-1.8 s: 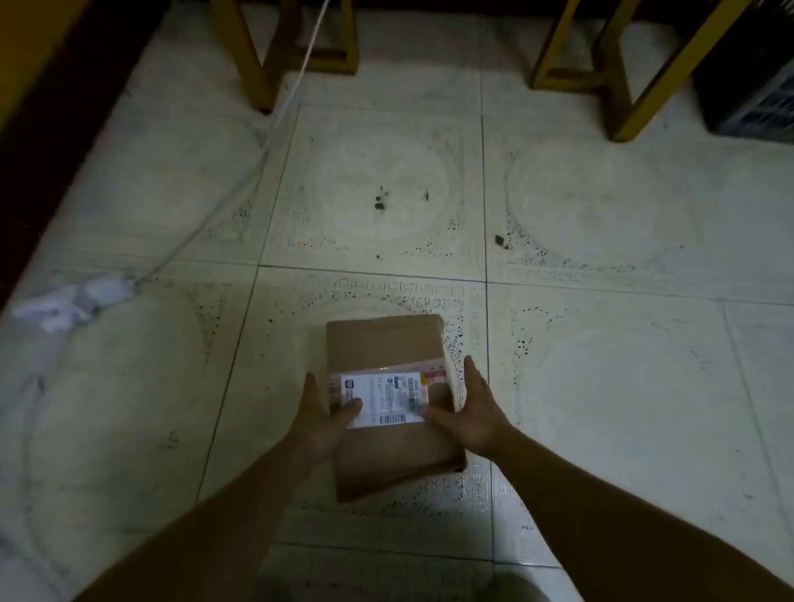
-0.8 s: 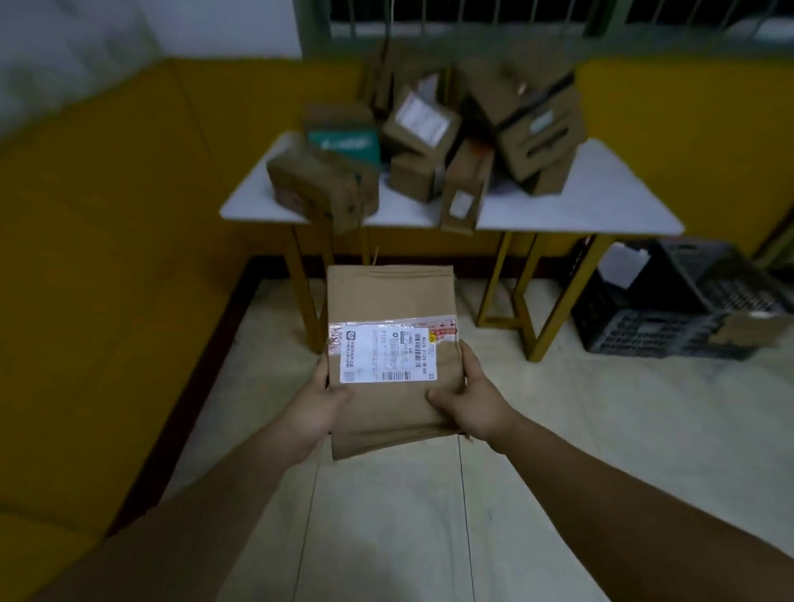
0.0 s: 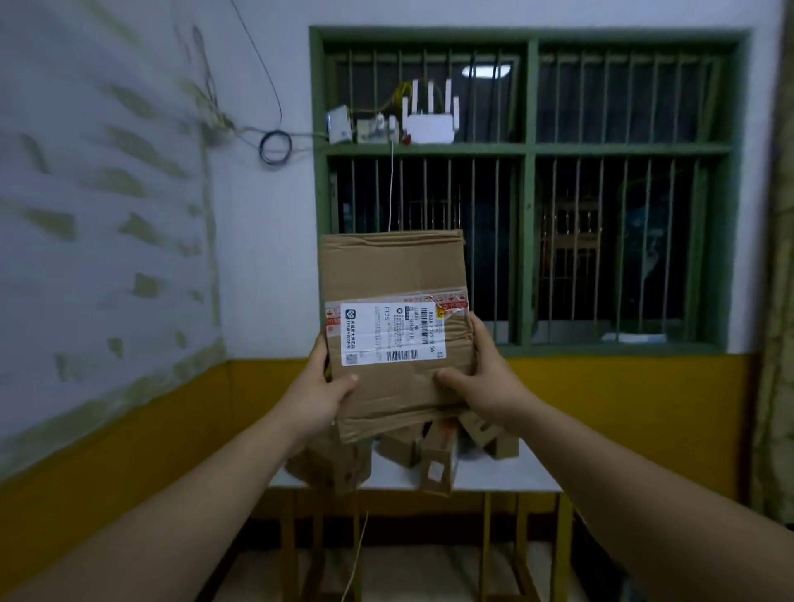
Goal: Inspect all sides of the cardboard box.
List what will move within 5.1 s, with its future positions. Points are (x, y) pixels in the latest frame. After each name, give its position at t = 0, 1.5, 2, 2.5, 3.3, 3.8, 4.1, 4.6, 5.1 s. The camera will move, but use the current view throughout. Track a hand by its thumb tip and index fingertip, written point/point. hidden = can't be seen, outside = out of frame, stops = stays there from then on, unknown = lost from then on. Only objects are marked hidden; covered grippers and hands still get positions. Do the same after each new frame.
cardboard box with red-printed tape and white label: (397, 333) (383, 292) (384, 274) (372, 274) (375, 303) (379, 309) (379, 305) (375, 309) (379, 335)
left hand: (357, 371)/(339, 318) (302, 272)/(288, 255) (301, 293)/(295, 271) (288, 301)/(278, 273) (274, 320)/(287, 292) (277, 318)/(293, 320) (273, 303)/(291, 312) (274, 322)/(281, 317) (293, 336)/(299, 311)
right hand: (434, 369)/(462, 306) (462, 279)/(486, 246) (471, 289)/(484, 259) (460, 287)/(472, 255) (477, 292)/(456, 300) (463, 307)/(459, 318) (472, 297)/(460, 313) (470, 311)/(462, 312) (458, 334)/(462, 299)

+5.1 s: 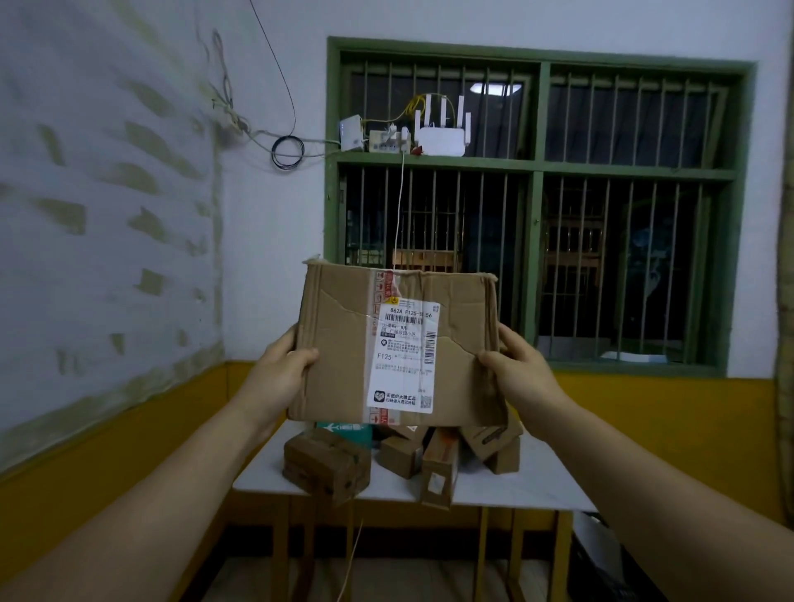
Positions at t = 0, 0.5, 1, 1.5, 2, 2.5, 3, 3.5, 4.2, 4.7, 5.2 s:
cardboard box with red-printed tape and white label: (399, 345) (398, 336) (397, 321) (401, 353) (402, 351) (402, 330) (393, 333) (404, 351) (391, 354) (378, 351) (388, 349)
left hand: (314, 342)/(321, 318) (308, 332)/(296, 315) (301, 327)/(303, 317) (309, 332)/(320, 318) (284, 320)/(321, 321) (310, 332)/(308, 333) (296, 347)/(289, 337) (353, 324)/(380, 345) (345, 330)/(366, 329) (325, 339)/(337, 316) (300, 349)/(318, 334)
right hand: (479, 348)/(483, 313) (479, 335)/(487, 307) (489, 317)/(488, 313) (479, 331)/(480, 331) (515, 317)/(489, 326) (489, 338)/(493, 346) (491, 337)/(507, 344) (432, 358)/(456, 345) (463, 343)/(443, 332) (438, 356)/(447, 344) (457, 370)/(467, 380)

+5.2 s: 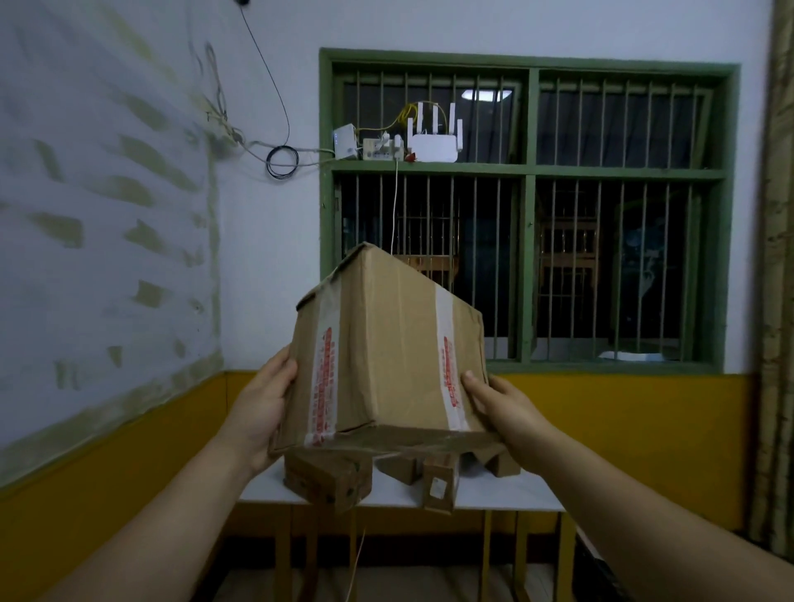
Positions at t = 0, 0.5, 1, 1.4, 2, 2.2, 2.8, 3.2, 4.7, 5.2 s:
cardboard box with red-printed tape and white label: (385, 354) (396, 360) (390, 355) (387, 358) (388, 349) (404, 347) (404, 344) (397, 351) (401, 361) (477, 364)
left hand: (298, 356)/(316, 341) (307, 336)/(316, 325) (272, 335)/(304, 335) (271, 343)/(299, 343) (312, 355)/(310, 334) (363, 335)/(375, 333) (338, 336)/(372, 335) (360, 344)/(369, 333) (311, 352)/(321, 338) (398, 368)/(387, 341)
right hand: (453, 373)/(464, 383) (462, 360)/(489, 346) (507, 349)/(492, 342) (497, 355)/(484, 347) (464, 351)/(467, 361) (443, 355)/(461, 356) (476, 343)/(454, 350) (455, 358)/(443, 351) (495, 358)/(494, 338) (558, 377)/(573, 343)

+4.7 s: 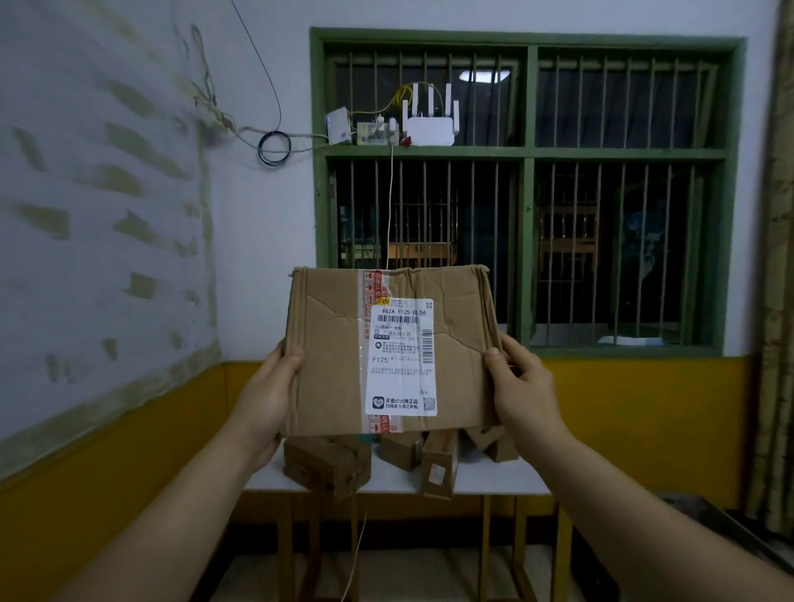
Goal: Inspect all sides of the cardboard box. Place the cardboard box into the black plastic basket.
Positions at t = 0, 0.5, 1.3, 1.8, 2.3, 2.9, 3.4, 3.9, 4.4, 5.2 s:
cardboard box with red-printed tape and white label: (392, 350) (469, 352) (697, 370) (667, 354) (687, 358) (669, 375) (637, 407) (620, 483) (611, 532) (601, 537)
left hand: (298, 342)/(310, 327) (390, 357)/(378, 329) (614, 375)/(605, 357) (610, 357)/(604, 345) (639, 358)/(630, 351) (633, 373)/(624, 372) (611, 403)/(603, 406) (606, 482)/(593, 476) (610, 536)/(589, 524) (602, 552)/(588, 538)
right hand: (489, 345)/(489, 325) (554, 364)/(570, 329) (792, 397)/outside (729, 370)/(749, 351) (739, 369)/(749, 356) (707, 378)/(711, 371) (666, 410)/(665, 405) (644, 485)/(641, 481) (636, 534)/(635, 530) (619, 550)/(620, 534)

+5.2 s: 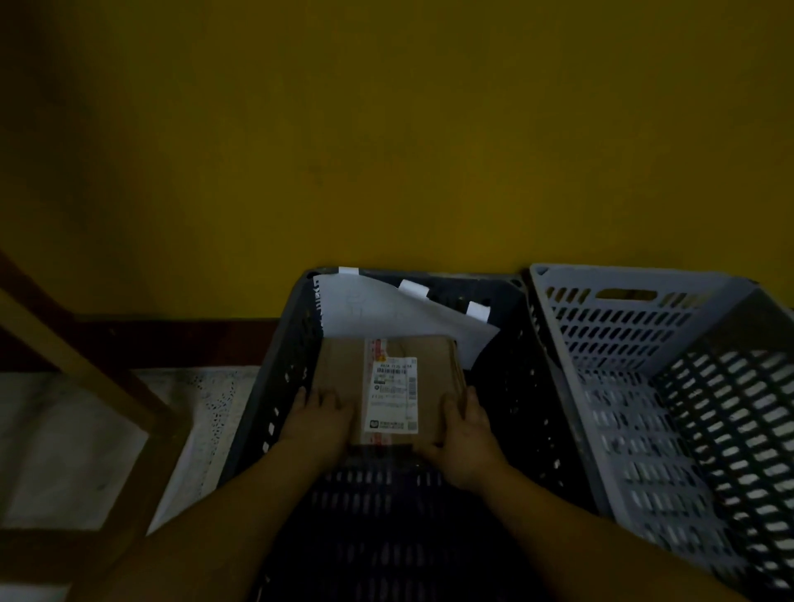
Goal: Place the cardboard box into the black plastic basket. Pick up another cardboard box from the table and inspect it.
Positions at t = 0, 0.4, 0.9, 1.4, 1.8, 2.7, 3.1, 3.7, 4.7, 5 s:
left hand: (356, 443)/(349, 391) (361, 439)/(352, 383) (392, 368)/(343, 286) unknown
right hand: (410, 441)/(448, 385) (409, 431)/(444, 378) (432, 311)/(487, 284) unknown

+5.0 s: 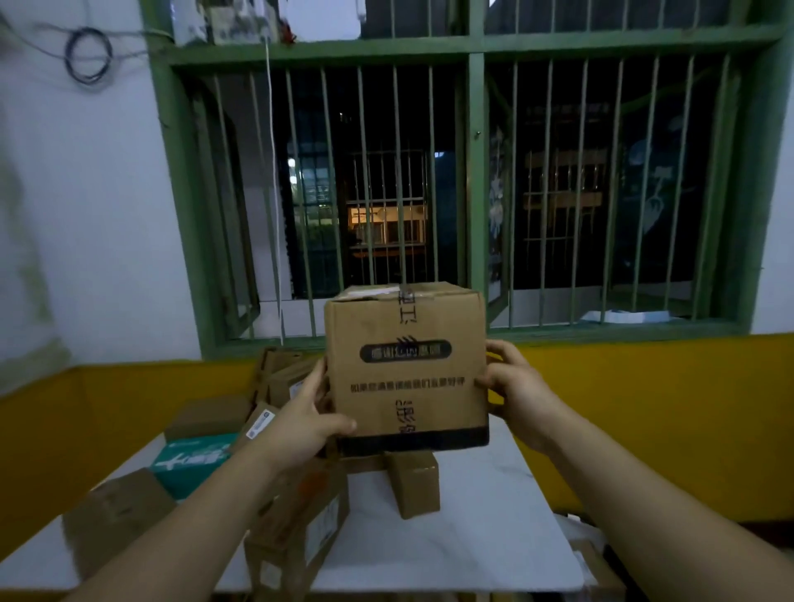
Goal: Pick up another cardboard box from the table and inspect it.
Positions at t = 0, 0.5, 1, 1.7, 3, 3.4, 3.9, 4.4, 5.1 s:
cardboard box with black stripe and black Chinese print: (407, 367) (391, 344) (386, 364) (378, 350) (367, 326) (364, 319) (364, 322) (357, 343) (366, 334)
left hand: (357, 418)/(336, 350) (325, 381)/(329, 352) (322, 392)/(315, 344) (325, 372)/(289, 321) (293, 329)/(293, 298) (296, 335)/(289, 301) (271, 332)/(284, 308) (235, 327)/(298, 330) (278, 333)/(299, 325)
right hand: (476, 370)/(467, 351) (458, 378)/(451, 342) (431, 343)/(467, 310) (430, 382)/(450, 331) (449, 332)/(447, 303) (440, 327)/(448, 292) (455, 321)/(445, 295) (478, 305)/(437, 362) (454, 333)/(429, 346)

